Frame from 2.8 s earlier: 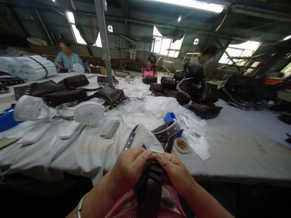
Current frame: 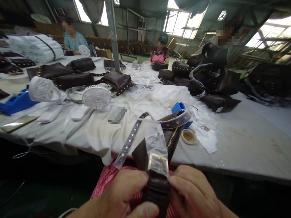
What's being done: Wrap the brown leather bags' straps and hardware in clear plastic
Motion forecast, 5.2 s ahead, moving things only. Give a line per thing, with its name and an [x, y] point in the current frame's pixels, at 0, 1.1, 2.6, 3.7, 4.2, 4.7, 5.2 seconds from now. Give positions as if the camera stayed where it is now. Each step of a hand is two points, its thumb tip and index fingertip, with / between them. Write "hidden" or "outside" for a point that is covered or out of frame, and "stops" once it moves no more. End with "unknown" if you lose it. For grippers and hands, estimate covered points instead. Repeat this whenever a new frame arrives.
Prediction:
brown leather bag with gold zipper and studded strap: [157, 156] [157, 145] [162, 145] [169, 127] [176, 125] [173, 126] [165, 133]
clear plastic buckle sleeve: [156, 148] [162, 131] [182, 118] [160, 120] [162, 120] [159, 120] [161, 126]
left hand: [151, 200]/[148, 195] [154, 148]/[154, 157] [161, 158]/[163, 166] [162, 141]/[161, 146] unknown
right hand: [171, 186]/[166, 184] [164, 156]/[160, 157] [176, 123]/[170, 127] [169, 136]/[164, 130] [167, 135]/[166, 136] [171, 135]/[166, 135] [163, 148]/[157, 153]

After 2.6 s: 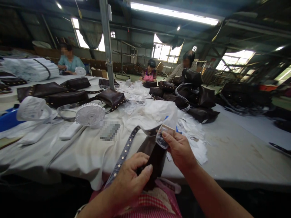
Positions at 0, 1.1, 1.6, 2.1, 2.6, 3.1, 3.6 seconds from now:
brown leather bag with gold zipper and studded strap: [152, 156] [157, 139] [163, 137] [161, 138] [154, 145] [154, 145] [156, 141]
clear plastic buckle sleeve: [166, 131] [149, 134] [151, 133] [149, 133] [150, 139] [146, 142] [147, 136]
left hand: [151, 168]/[153, 176] [152, 152]/[152, 158] unknown
right hand: [162, 135]/[158, 139] [157, 148]/[153, 142] [156, 146]/[156, 148] [160, 146]/[155, 146] [152, 158]/[147, 163] [144, 179]/[146, 175] [145, 163]/[147, 170]

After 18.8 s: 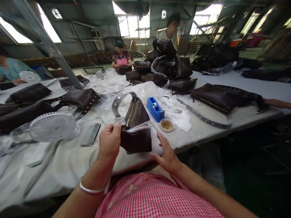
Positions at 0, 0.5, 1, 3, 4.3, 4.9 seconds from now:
brown leather bag with gold zipper and studded strap: [136, 126] [143, 127] [144, 128] [126, 143] [121, 139] [115, 147]
clear plastic buckle sleeve: [120, 122] [136, 131] [136, 130] [101, 144] [87, 153] [77, 159]
left hand: [121, 122]/[123, 129] [141, 154]/[135, 137] [140, 154]/[139, 145] [120, 172]/[118, 166] [100, 129]/[106, 128] [87, 132]/[99, 129]
right hand: [153, 151]/[158, 133] [151, 153]/[153, 142] [152, 153]/[149, 145] [149, 130]/[152, 118] unknown

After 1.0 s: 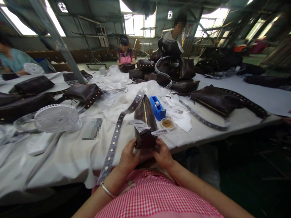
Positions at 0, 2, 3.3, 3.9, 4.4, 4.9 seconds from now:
brown leather bag with gold zipper and studded strap: [145, 124] [128, 137] [126, 131] [121, 138] [124, 134] [129, 134]
clear plastic buckle sleeve: [139, 125] [106, 136] [98, 137] [88, 142] [102, 148] [110, 148]
left hand: [141, 149]/[140, 141] [122, 164]/[119, 159] [106, 120]/[112, 119] [96, 120]/[106, 120] [112, 141]/[105, 146] [65, 98]/[69, 98]
right hand: [152, 149]/[150, 141] [151, 126]/[154, 115] unknown

